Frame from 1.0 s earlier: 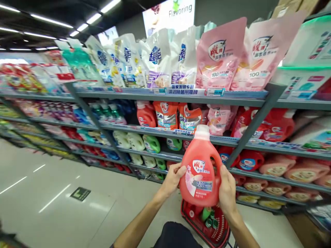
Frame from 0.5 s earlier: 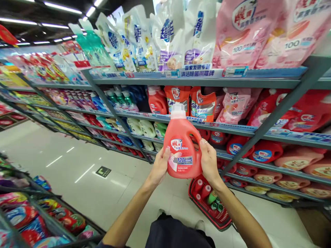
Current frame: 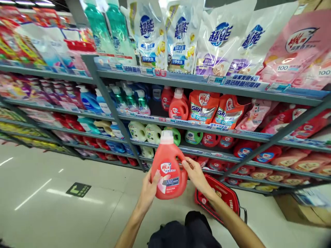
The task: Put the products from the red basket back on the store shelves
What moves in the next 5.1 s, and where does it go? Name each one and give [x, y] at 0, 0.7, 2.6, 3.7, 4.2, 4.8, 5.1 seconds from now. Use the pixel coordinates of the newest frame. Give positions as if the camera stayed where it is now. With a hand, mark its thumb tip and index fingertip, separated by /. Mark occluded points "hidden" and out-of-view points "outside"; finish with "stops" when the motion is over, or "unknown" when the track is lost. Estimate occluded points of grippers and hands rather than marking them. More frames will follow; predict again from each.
coral detergent bottle with 120 label: [169, 170] [147, 141] [157, 102] [160, 100] stops
left hand: [160, 170]/[162, 163] [141, 138]/[142, 137] unknown
right hand: [183, 160]/[177, 158] [156, 131]/[154, 131] [155, 105]/[166, 100] [159, 107]/[163, 100] [162, 106]/[165, 99] [165, 120]/[166, 117] [175, 119]/[176, 119]

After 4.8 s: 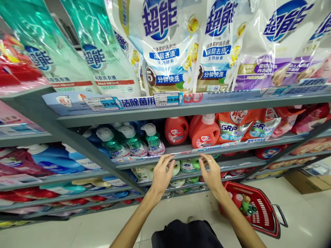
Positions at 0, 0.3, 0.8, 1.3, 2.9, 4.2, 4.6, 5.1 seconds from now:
coral detergent bottle with 120 label: hidden hidden hidden hidden [248, 210] [266, 198] [278, 190] [233, 179]
left hand: [175, 162]/[176, 157] [190, 152]/[189, 150] [192, 152]/[192, 153] [200, 141]/[195, 134] [241, 214]/[238, 213] [274, 196]/[269, 201] [291, 186]/[273, 179] [240, 195]/[224, 171]
right hand: [201, 160]/[199, 154] [208, 151]/[206, 148] [206, 150]/[204, 148] [209, 138]/[220, 124] [265, 233]/[262, 231] [267, 211]/[272, 204] [287, 204]/[290, 196] [257, 175]/[245, 167]

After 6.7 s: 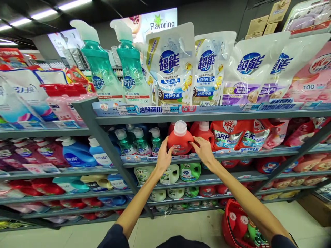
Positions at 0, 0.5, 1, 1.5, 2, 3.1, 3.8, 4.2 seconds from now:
left hand: [173, 147]/[169, 136] [174, 147]/[171, 140] [178, 145]/[170, 135] [179, 144]/[167, 132] [181, 140]/[172, 131] [190, 155]/[191, 155] [178, 141]/[170, 139] [177, 142]/[168, 140]
right hand: [191, 142]/[190, 138] [188, 147]/[189, 135] [182, 146]/[187, 135] [199, 139]/[205, 130] [198, 138]/[209, 127] [200, 155]/[197, 152] [188, 141]/[189, 140] [187, 140]/[188, 140]

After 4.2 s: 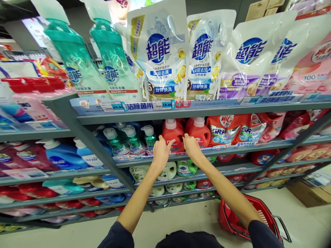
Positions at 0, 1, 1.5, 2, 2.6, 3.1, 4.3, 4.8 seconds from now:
coral detergent bottle with 120 label: [228, 208] [228, 208] [228, 208] [228, 208] [251, 205] [313, 226] outside outside
right hand: [183, 137]/[184, 137] outside outside outside [266, 230]/[265, 227] [312, 242]/[301, 238] outside [324, 236]/[310, 229]

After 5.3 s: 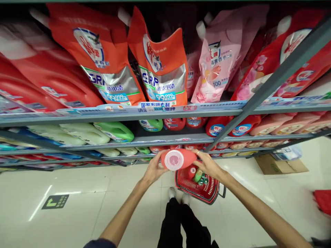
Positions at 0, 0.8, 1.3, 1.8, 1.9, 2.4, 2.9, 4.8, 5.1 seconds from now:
coral detergent bottle with 120 label: [177, 159] [173, 127] stops
left hand: [173, 172]/[169, 156] [170, 134]/[166, 125] [170, 138]/[166, 129] [167, 137]/[163, 131] [164, 137]/[162, 134] [166, 140]/[166, 142] [165, 141]/[166, 142] [170, 205]/[169, 209] [173, 200]/[173, 203]
right hand: [192, 164]/[187, 155] [182, 128]/[182, 125] [178, 137]/[182, 128] [184, 135]/[188, 129] [183, 137]/[185, 133] [174, 141]/[174, 140] [174, 143]/[174, 141] unknown

